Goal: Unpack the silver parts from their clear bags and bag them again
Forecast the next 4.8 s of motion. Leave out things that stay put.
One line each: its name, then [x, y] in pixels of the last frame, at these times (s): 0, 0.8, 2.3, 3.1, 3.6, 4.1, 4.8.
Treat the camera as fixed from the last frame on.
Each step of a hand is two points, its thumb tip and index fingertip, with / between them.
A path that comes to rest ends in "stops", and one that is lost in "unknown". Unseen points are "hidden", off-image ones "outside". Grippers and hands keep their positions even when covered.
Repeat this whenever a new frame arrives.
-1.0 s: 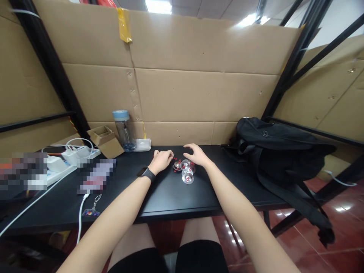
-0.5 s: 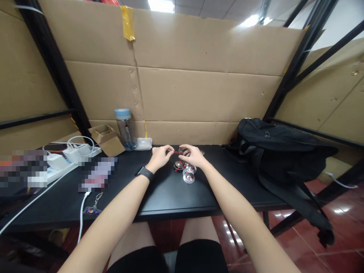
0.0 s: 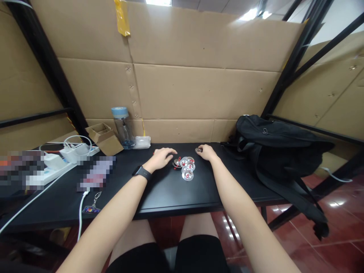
round silver metal part: [177, 162] [177, 158] [198, 150] [198, 150] hidden hidden hidden
round silver metal part: [177, 165] [177, 165] [178, 165] [177, 151] [191, 143] [198, 150] hidden
small red plastic stick: hidden [175, 168] [175, 167] [173, 149] [164, 149] [162, 151] hidden
left hand: [171, 156]/[175, 154] [173, 156]/[181, 155] [175, 162]/[178, 163] [170, 149]/[172, 148] [162, 148]/[162, 150] [162, 152]/[163, 152] [170, 155]/[172, 155]
right hand: [198, 153]/[197, 150] [183, 154]/[183, 146] [197, 152]/[196, 149] [173, 157]/[172, 144] [189, 150]/[187, 142] [199, 155]/[197, 150] [189, 162]/[188, 160]

